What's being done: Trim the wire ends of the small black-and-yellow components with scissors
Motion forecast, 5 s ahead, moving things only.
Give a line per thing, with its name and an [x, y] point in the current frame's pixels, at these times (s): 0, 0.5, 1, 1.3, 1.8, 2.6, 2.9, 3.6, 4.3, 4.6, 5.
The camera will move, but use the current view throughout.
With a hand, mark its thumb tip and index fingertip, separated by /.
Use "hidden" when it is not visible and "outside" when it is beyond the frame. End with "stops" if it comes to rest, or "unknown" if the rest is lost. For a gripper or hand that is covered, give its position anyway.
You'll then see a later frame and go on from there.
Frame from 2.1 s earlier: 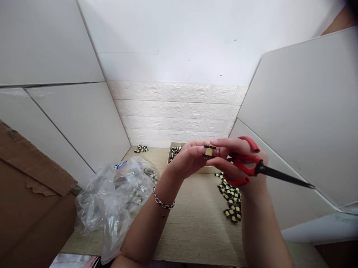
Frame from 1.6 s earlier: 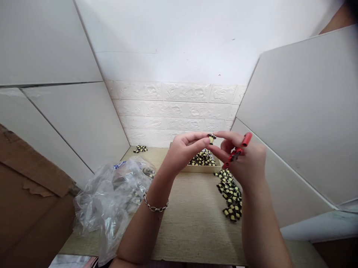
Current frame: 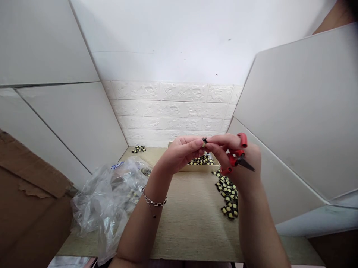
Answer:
red-handled scissors: [236, 158] [232, 154] [233, 155] [233, 154] [243, 152] [249, 157] [245, 156] [239, 156] [239, 155] [232, 146] [231, 145]
small black-and-yellow component: [204, 142] [205, 140] [207, 141] [207, 142] [207, 140] [209, 141] [209, 141] [209, 139] [209, 139] [195, 131] [198, 132]
left hand: [204, 140]/[207, 151] [205, 139]/[208, 149] [207, 142]/[210, 149] [207, 143]/[211, 149] [205, 136]/[211, 146] [204, 137]/[212, 147] [205, 137]/[212, 145] [208, 141]/[214, 142] [209, 140]/[215, 147] [200, 136]/[197, 126] [202, 137]/[204, 127]
right hand: [208, 146]/[207, 145] [209, 142]/[205, 141] [210, 144]/[206, 144] [211, 145]/[206, 145] [212, 141]/[211, 140] [214, 142]/[213, 141] [215, 142]/[212, 141] [213, 143]/[209, 140] [215, 143]/[210, 142] [210, 135]/[208, 133] [210, 136]/[206, 130]

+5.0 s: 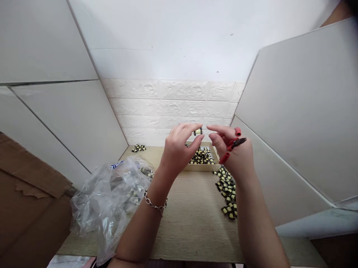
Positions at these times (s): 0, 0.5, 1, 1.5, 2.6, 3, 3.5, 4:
red-handled scissors: [232, 144] [234, 146] [247, 142] [243, 139] [230, 136] [244, 139] [250, 144] [252, 145]
small black-and-yellow component: [198, 132] [202, 134] [207, 137] [209, 140] [212, 136] [210, 140] [210, 144] [211, 145]
left hand: [202, 137]/[204, 126] [206, 139]/[208, 129] [211, 143]/[211, 134] [214, 148]/[207, 123] [213, 142]/[212, 132] [206, 136]/[215, 143] stops
right hand: [210, 136]/[206, 129] [210, 138]/[207, 129] [213, 139]/[211, 127] [213, 140]/[207, 140] [212, 129]/[214, 155] [219, 130]/[218, 150] [211, 145]/[222, 160] [211, 146]/[222, 162]

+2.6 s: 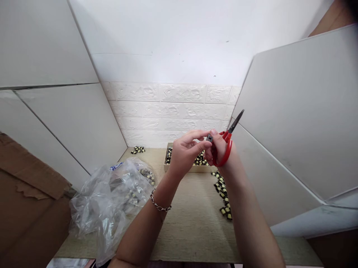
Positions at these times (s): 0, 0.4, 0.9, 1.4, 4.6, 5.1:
red-handled scissors: [227, 137] [239, 140] [244, 145] [246, 146] [332, 174] [236, 137]
small black-and-yellow component: [209, 138] [207, 142] [208, 145] [208, 146] hidden hidden
left hand: [210, 143]/[209, 133] [204, 137]/[212, 144] [202, 139]/[212, 142] [202, 139]/[213, 144] [216, 178]/[214, 180] [188, 130]/[194, 134]
right hand: [209, 131]/[211, 156] [215, 131]/[215, 151] [208, 146]/[218, 161] [207, 147]/[219, 162] [281, 155]/[273, 177] [216, 131]/[209, 127]

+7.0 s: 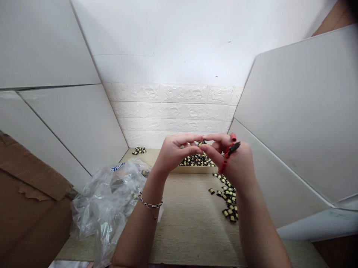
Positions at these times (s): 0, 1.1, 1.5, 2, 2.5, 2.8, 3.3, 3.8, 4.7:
red-handled scissors: [230, 150] [244, 156] [244, 158] [237, 157] [238, 149] [237, 152] [236, 154] [240, 152] [245, 160]
small black-and-yellow component: [201, 143] [209, 142] [210, 143] [210, 143] [207, 139] [208, 140] [210, 142] [209, 140] [211, 142]
left hand: [202, 149]/[205, 138] [205, 139]/[214, 141] [208, 138]/[218, 141] [209, 138]/[213, 143] [203, 135]/[211, 139] [205, 135]/[209, 139] [209, 137]/[211, 142] [206, 136]/[213, 140] [209, 138]/[214, 139]
right hand: [201, 148]/[202, 141] [214, 143]/[211, 142] [214, 145]/[210, 141] [213, 144]/[210, 143] [211, 137]/[208, 138] [212, 139]/[208, 139] [213, 141]/[209, 143] [214, 139]/[212, 142] [216, 141]/[214, 140]

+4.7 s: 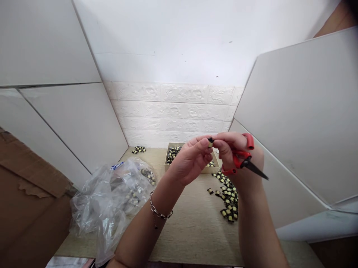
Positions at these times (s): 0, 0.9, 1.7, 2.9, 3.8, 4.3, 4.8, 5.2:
red-handled scissors: [243, 161] [244, 156] [259, 158] [241, 154] [235, 139] [253, 147] [245, 150] [245, 151]
left hand: [208, 139]/[213, 139] [210, 140]/[214, 141] [207, 139]/[216, 141] [205, 136]/[213, 144] [208, 141]/[207, 131] [205, 142]/[214, 140] [202, 140]/[210, 142] [203, 140]/[210, 144]
right hand: [215, 142]/[212, 140] [216, 141]/[213, 143] [217, 142]/[216, 142] [210, 149]/[210, 139] [215, 133]/[211, 151] [213, 143]/[224, 156] [207, 150]/[219, 157] [207, 151]/[222, 160]

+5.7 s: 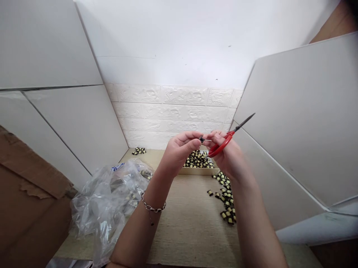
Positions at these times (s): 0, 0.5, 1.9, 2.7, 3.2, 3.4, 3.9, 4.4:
red-handled scissors: [229, 136] [214, 136] [226, 164] stops
small black-and-yellow component: [202, 139] [201, 146] [194, 138] [199, 140] stops
left hand: [200, 141]/[202, 135] [199, 144]/[204, 142] [199, 145]/[200, 134] [199, 146]/[205, 137] stops
right hand: [213, 133]/[211, 137] [204, 134]/[198, 131] [217, 167]/[222, 175] [216, 172]/[222, 180] [216, 170]/[221, 180] stops

